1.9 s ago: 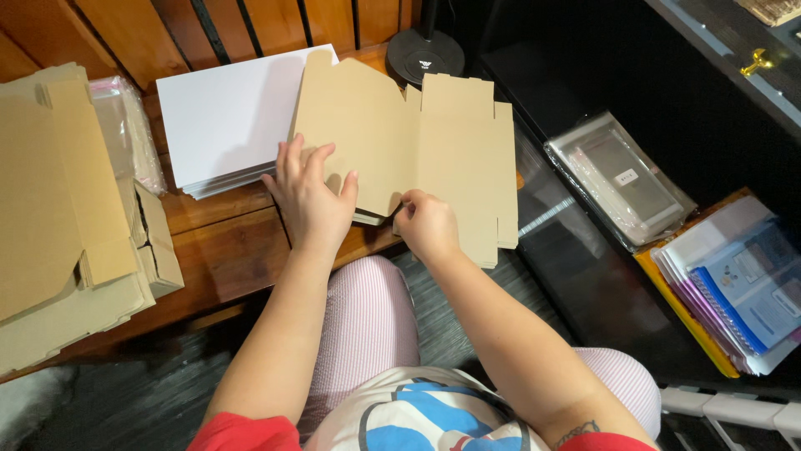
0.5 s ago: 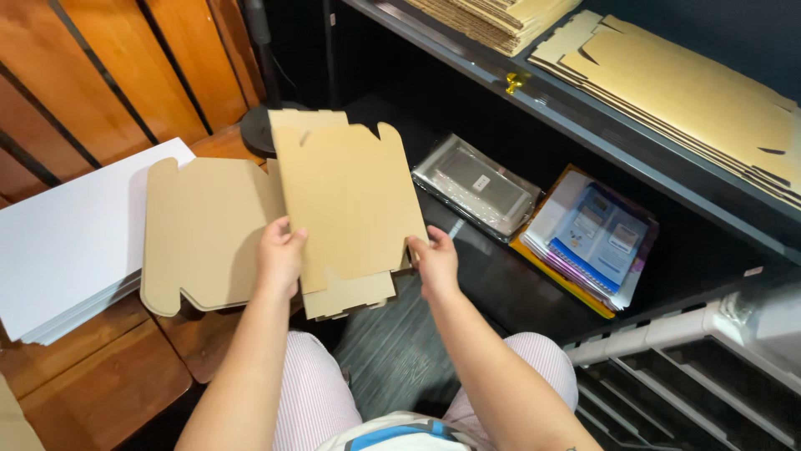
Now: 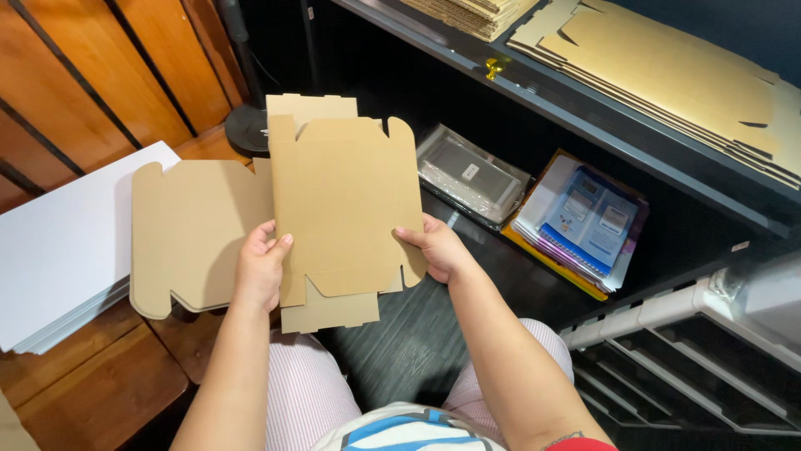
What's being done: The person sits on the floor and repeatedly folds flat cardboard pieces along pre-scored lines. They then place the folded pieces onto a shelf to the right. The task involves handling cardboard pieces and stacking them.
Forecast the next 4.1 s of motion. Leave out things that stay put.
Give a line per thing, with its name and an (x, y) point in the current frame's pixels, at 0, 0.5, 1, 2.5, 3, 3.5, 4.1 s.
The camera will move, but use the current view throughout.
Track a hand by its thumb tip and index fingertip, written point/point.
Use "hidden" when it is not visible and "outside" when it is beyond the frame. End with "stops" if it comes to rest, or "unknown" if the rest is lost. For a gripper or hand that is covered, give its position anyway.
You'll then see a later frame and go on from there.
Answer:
flat brown cardboard box blank: (344, 207) (362, 196) (417, 229) (680, 61) (671, 61) (668, 64) (668, 67)
left hand: (289, 236)/(282, 221) (331, 199)/(323, 139) (349, 190)/(380, 208) (627, 72)/(668, 65) (614, 93)/(624, 86) (611, 62)/(581, 46) (610, 63)/(584, 48)
right hand: (391, 231)/(395, 220) (415, 235)/(415, 214) (500, 224)/(463, 216) (747, 117)/(707, 89) (710, 129)/(709, 111) (697, 127)/(712, 130) (756, 101)/(755, 113)

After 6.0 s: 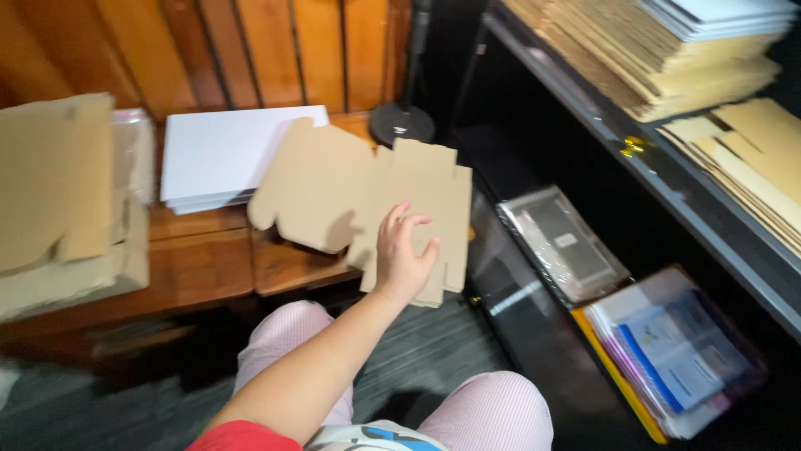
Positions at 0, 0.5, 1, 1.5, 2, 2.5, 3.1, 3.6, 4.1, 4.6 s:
flat brown cardboard box blank: (365, 198) (365, 198) (365, 198) (379, 200) (379, 202) (384, 196) (433, 197) (438, 217) (442, 203) (404, 176)
left hand: (437, 244)/(428, 223) (279, 238)/(258, 220) (282, 238)/(253, 212) (286, 227)/(249, 198) (284, 222)/(257, 198) (288, 197)/(269, 180) (418, 232)/(414, 211) (406, 260)/(400, 236) (395, 211)/(379, 199) (355, 177)/(344, 175)

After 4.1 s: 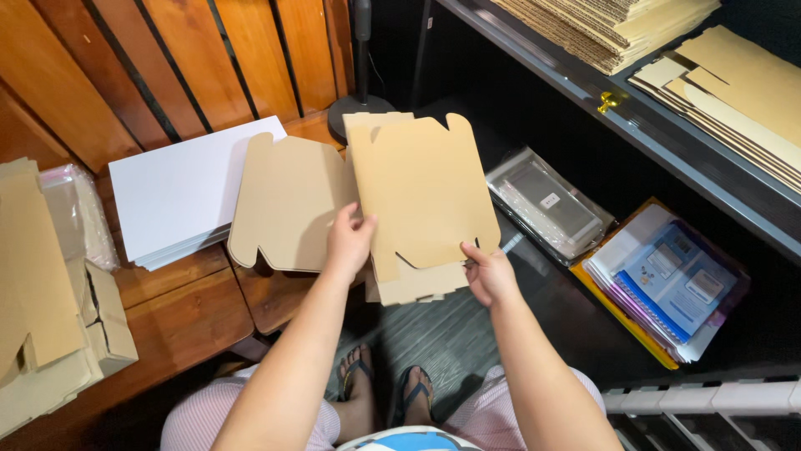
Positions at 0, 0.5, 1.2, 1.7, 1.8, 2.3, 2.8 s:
flat brown cardboard box blank: (419, 194) (374, 176) (456, 136) outside outside outside outside
left hand: (375, 215)/(355, 205) (326, 191)/(313, 190) (378, 208)/(373, 217) (715, 63)/(693, 74) (739, 57)/(709, 74) (740, 65)/(704, 54) (733, 95)/(670, 24)
right hand: (461, 238)/(465, 228) (444, 276)/(444, 249) (546, 228)/(543, 221) outside outside outside outside

